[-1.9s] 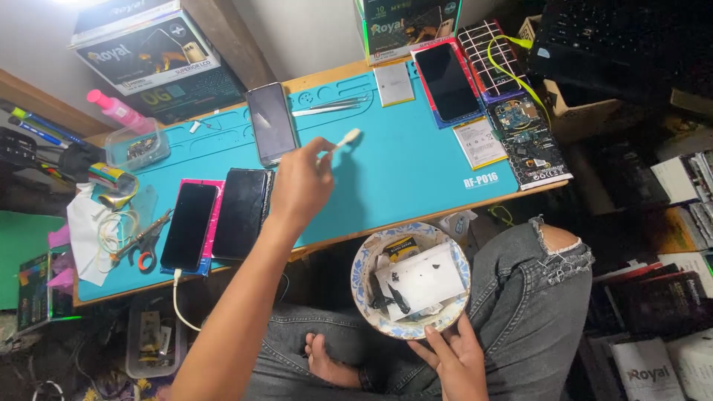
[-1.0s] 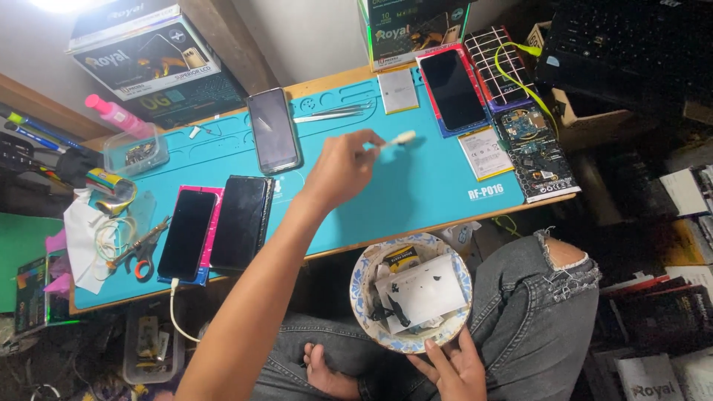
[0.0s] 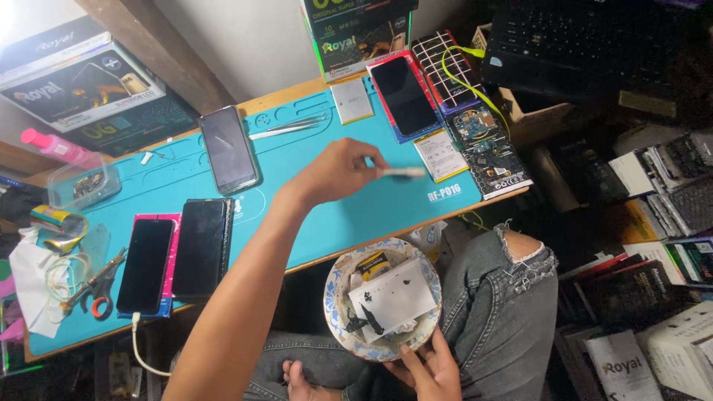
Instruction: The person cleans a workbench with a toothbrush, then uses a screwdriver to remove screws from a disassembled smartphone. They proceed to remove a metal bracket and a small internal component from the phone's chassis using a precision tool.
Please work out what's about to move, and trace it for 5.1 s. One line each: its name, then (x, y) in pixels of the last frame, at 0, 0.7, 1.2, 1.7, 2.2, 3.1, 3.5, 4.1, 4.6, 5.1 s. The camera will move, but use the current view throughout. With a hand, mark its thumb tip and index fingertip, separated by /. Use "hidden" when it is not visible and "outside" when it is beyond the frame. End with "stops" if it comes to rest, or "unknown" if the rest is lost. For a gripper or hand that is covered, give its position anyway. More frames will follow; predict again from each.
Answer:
green and white toothbrush: (381, 172) (350, 232) (334, 273) (325, 265) (227, 241) (252, 248) (329, 290) (338, 273) (246, 310) (196, 375)
blue-patterned bowl of scraps: (382, 300) (382, 298) (382, 298) (382, 297) (383, 298) (380, 301) (383, 298) (386, 299) (358, 290) (359, 264)
left hand: (380, 169)/(386, 176) (350, 232)/(357, 238) (327, 273)/(343, 275) (319, 266)/(332, 265) (223, 255)/(225, 241) (246, 266)/(252, 254) (320, 302)/(331, 290) (327, 287)/(342, 264) (240, 325)/(255, 311) (190, 393)/(205, 372)
right hand: (405, 342)/(427, 317) (402, 340)/(424, 310) (401, 343)/(424, 308) (402, 343)/(427, 312) (402, 340)/(431, 310) (399, 344)/(426, 312) (396, 339)/(417, 304) (399, 343)/(411, 308) (372, 325)/(402, 301) (362, 294)/(385, 267)

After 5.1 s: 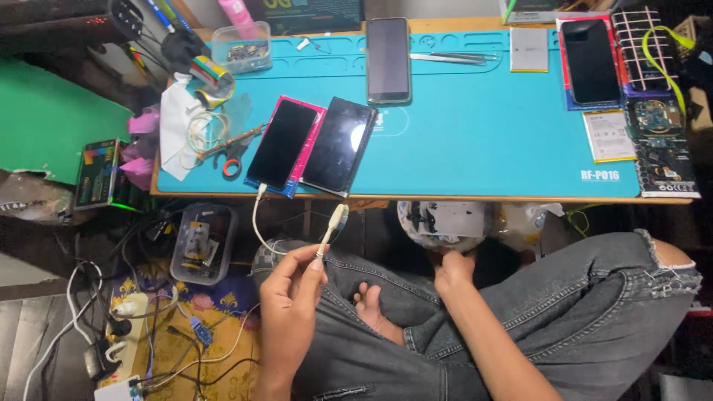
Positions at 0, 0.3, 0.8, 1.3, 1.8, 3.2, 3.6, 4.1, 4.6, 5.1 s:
green and white toothbrush: (321, 250) (281, 194) (296, 73) (282, 85) stops
disassembled smartphone chassis: hidden hidden hidden hidden hidden hidden outside (538, 118) (529, 118) (530, 125)
left hand: (318, 261)/(330, 250) (276, 213)/(287, 191) (279, 74)/(301, 66) (427, 188)/(424, 146) (451, 275)/(441, 197) (489, 144)/(472, 124) (482, 155)/(479, 139) (450, 143)/(452, 135) (468, 148)/(467, 134) (422, 120)/(418, 114)
right hand: (439, 249)/(466, 232) (441, 238)/(456, 231) (625, 289)/(634, 268) (626, 246)/(584, 245) (483, 263)/(470, 201) (625, 214)/(660, 193) outside (605, 100)/(517, 105) (569, 109)/(517, 98) (569, 114)/(514, 98)

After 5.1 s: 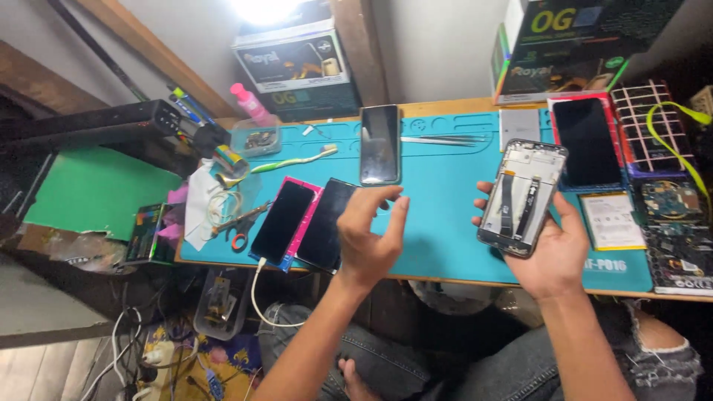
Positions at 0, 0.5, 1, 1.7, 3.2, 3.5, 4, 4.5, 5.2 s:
disassembled smartphone chassis: (520, 198) (520, 196) (520, 196) (521, 197) (544, 195) (545, 194) (555, 193) (540, 190) (543, 184)
thin metal precision screwdriver: (242, 219) (242, 219) (235, 211) (329, 225) (517, 270) (519, 270) (506, 249) (384, 135) (400, 126)
left hand: (403, 200)/(401, 193) (248, 207)/(252, 201) (250, 204)/(248, 205) (336, 230)/(347, 205) (508, 279)/(501, 275) (511, 276)/(495, 281) (499, 260)/(490, 261) (403, 135)/(368, 142) (398, 136)/(378, 134)
right hand: (556, 190)/(504, 171) (549, 191)/(508, 167) (551, 190)/(508, 168) (557, 189)/(501, 172) (578, 203)/(517, 180) (580, 200)/(519, 180) (592, 191)/(531, 169) (575, 186)/(522, 165) (579, 181)/(526, 160)

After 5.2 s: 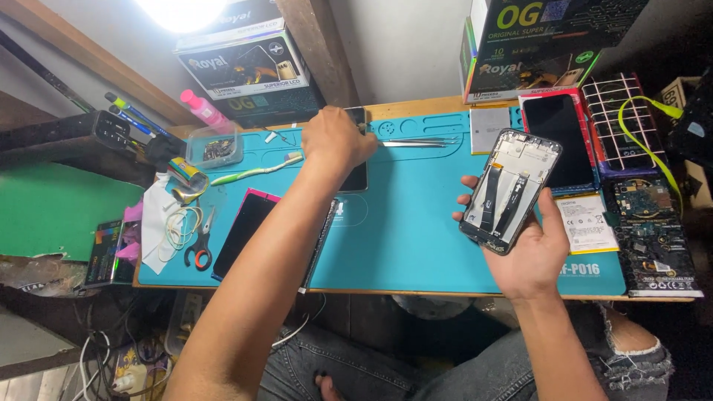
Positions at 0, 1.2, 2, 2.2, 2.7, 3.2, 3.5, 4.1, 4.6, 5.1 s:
disassembled smartphone chassis: (510, 190) (494, 196) (503, 197) (505, 196) (497, 199) (501, 197) (500, 197) (521, 191) (511, 192) (500, 191)
thin metal precision screwdriver: (363, 130) (440, 278) (463, 282) (464, 282) (467, 279) (469, 274) (473, 271) (436, 254) (428, 253) (421, 253)
left hand: (364, 139)/(343, 138) (442, 280)/(449, 274) (468, 283)/(476, 277) (466, 283)/(476, 279) (482, 291)/(466, 272) (469, 282)/(463, 278) (474, 275)/(450, 294) (425, 272)/(438, 220) (391, 236)/(380, 248) (425, 250)/(429, 245)
right hand: (546, 188)/(493, 164) (528, 195)/(472, 173) (538, 198)/(472, 177) (540, 198)/(475, 176) (526, 207)/(469, 183) (526, 208)/(473, 182) (525, 208)/(472, 181) (551, 196)/(499, 167) (540, 195)/(492, 166) (535, 193)/(479, 169)

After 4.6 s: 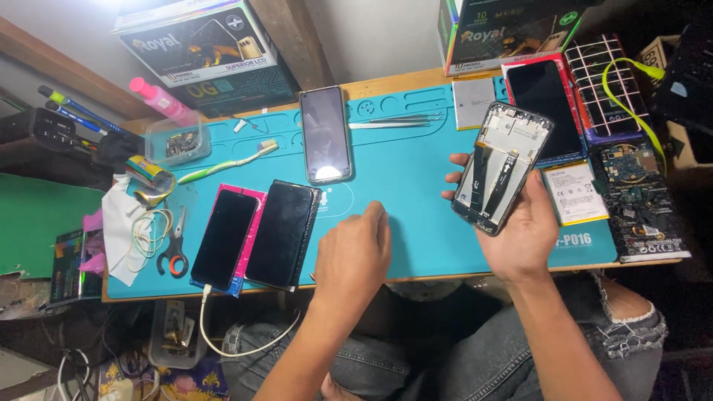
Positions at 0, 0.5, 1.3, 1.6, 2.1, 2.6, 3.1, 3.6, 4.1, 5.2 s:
disassembled smartphone chassis: (502, 168) (491, 169) (505, 168) (506, 171) (491, 179) (485, 180) (484, 179) (486, 179) (484, 179) (501, 171)
thin metal precision screwdriver: (421, 240) (413, 240) (433, 240) (437, 241) (442, 234) (440, 234) (437, 236) (440, 235) (440, 232) (374, 236)
left hand: (379, 223)/(369, 237) (417, 237)/(421, 231) (438, 238)/(445, 233) (443, 241)/(449, 236) (443, 243)/(430, 249) (441, 237)/(424, 258) (445, 239)/(429, 251) (436, 244)/(427, 240) (439, 239)/(425, 254) (386, 236)/(378, 202)
right hand: (534, 170)/(480, 142) (529, 168)/(467, 147) (544, 172)/(475, 147) (542, 175)/(475, 149) (521, 192)/(461, 159) (512, 193)/(457, 160) (513, 192)/(458, 159) (513, 193)/(460, 157) (512, 193)/(458, 157) (533, 178)/(473, 147)

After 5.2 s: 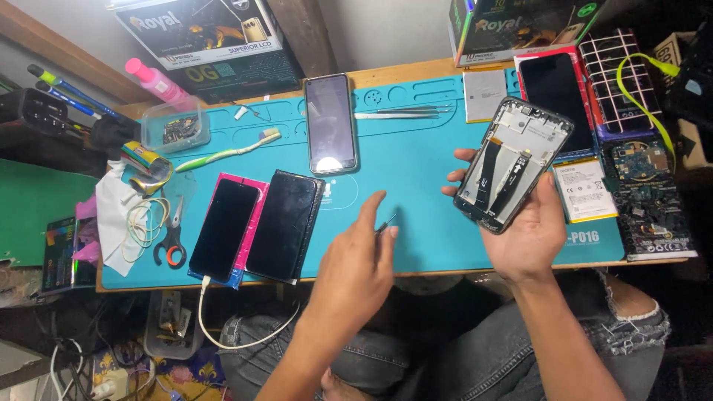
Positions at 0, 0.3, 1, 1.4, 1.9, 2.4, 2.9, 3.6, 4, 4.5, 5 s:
disassembled smartphone chassis: (514, 165) (516, 164) (510, 169) (509, 166) (510, 163) (518, 165) (508, 174) (491, 175) (486, 171) stops
thin metal precision screwdriver: (380, 229) (376, 233) (450, 228) (398, 208) (385, 220) (446, 246) (450, 239) (439, 235) (426, 233) stops
left hand: (392, 230)/(384, 194) (380, 224)/(375, 234) (464, 223)/(468, 210) (415, 204)/(415, 204) (389, 221)/(390, 191) (450, 247)/(454, 245) (453, 239)/(430, 265) (440, 238)/(421, 257) (427, 238)/(412, 247) (427, 231)/(411, 250) (428, 230)/(409, 255)
right hand: (548, 173)/(484, 140) (552, 168)/(488, 140) (550, 165)/(485, 143) (549, 163)/(484, 140) (551, 160)/(485, 139) (561, 167)/(490, 140) (545, 188)/(474, 157) (519, 191)/(458, 161) (515, 187)/(460, 147) stops

